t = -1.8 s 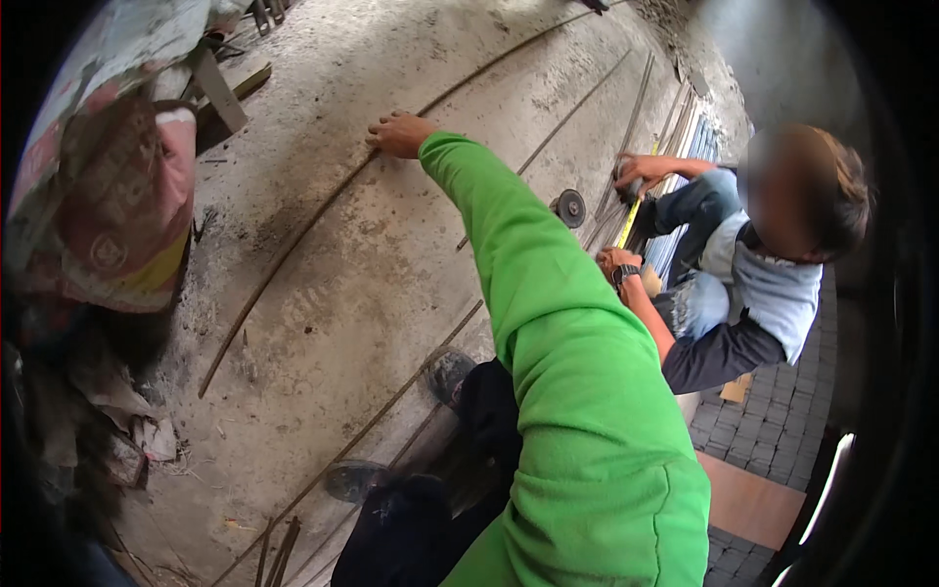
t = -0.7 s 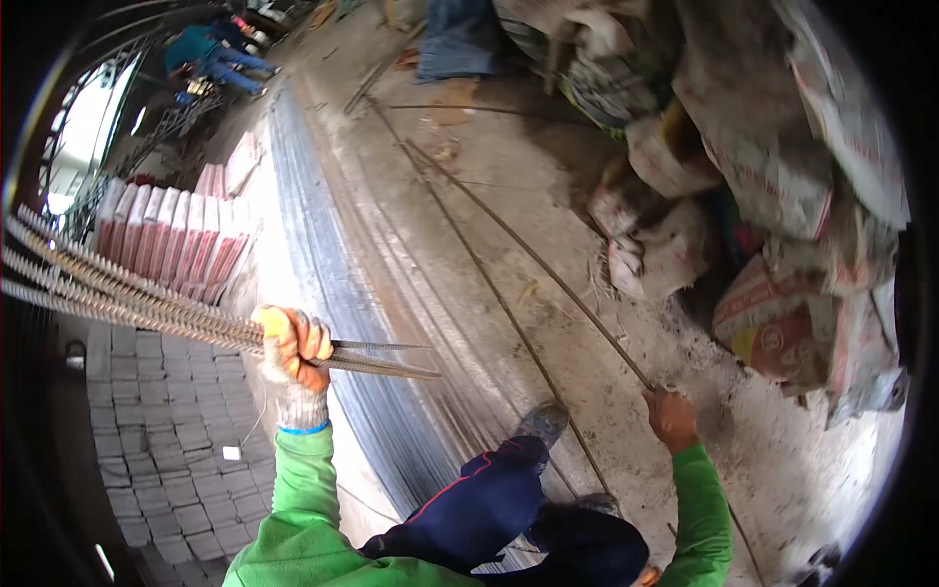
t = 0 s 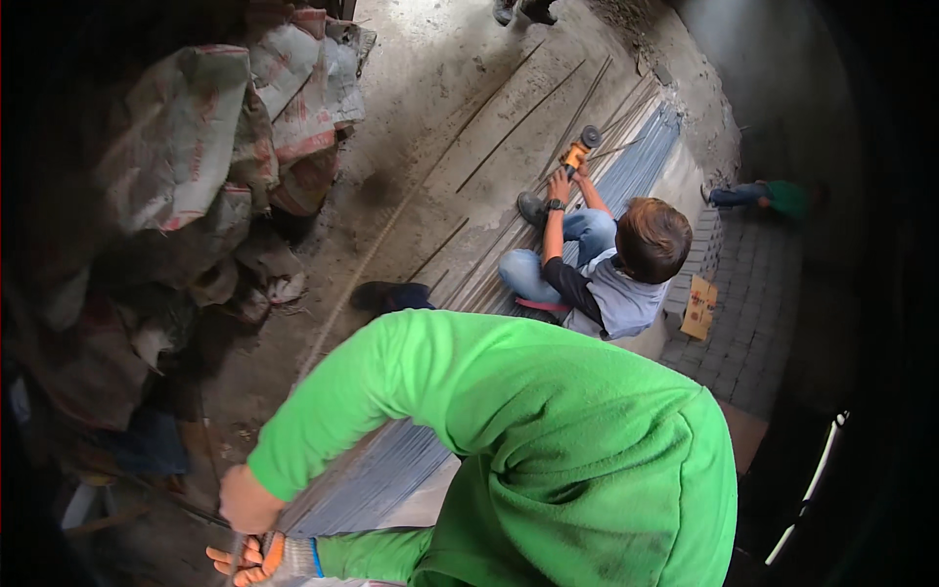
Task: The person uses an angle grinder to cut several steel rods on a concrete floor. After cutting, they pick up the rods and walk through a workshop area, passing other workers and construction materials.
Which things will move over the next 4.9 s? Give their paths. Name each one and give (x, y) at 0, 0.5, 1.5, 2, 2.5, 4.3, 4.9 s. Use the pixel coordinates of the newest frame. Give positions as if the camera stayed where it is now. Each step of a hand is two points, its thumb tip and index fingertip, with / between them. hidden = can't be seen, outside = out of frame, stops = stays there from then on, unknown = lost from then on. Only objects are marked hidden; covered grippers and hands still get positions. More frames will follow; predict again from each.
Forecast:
long steel rebar rod: (335, 316) (158, 410) outside outside hidden hidden hidden
bundle of short rebar rods: (268, 536) outside hidden hidden hidden outside hidden
left hand: (228, 553)/(219, 550) (130, 568)/(123, 549) unknown
right hand: (257, 518)/(253, 506) (326, 241)/(289, 198) (202, 510)/(197, 496) (194, 584)/(192, 579) outside unknown

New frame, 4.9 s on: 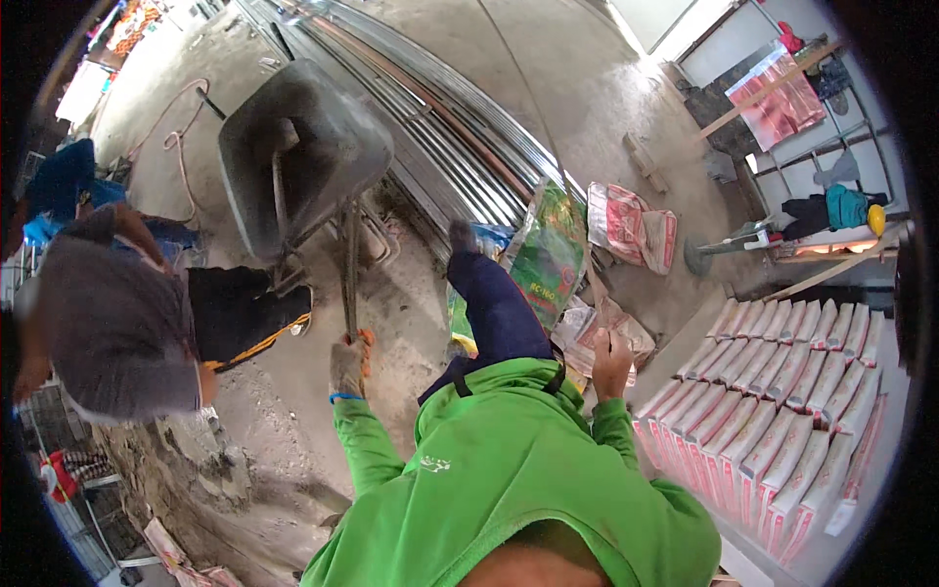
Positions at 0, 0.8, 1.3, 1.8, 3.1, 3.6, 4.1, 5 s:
long steel rebar rod: (555, 154) outside outside outside (187, 4) (156, 26) (124, 45) (100, 69)
bundle of short rebar rods: (351, 293) (323, 111) (309, 31) outside (178, 47) (160, 79) (126, 86) (101, 111)
left hand: (360, 333)/(368, 339) (335, 131)/(336, 138) (321, 38)/(319, 48) outside (187, 42)/(187, 45) (168, 69)/(170, 72) (132, 80)/(133, 81) (106, 105)/(107, 105)
right hand: (603, 331)/(602, 341) (525, 35)/(532, 48) outside outside outside (179, 10)/(181, 12) (147, 30)/(147, 32) (113, 59)/(115, 60)

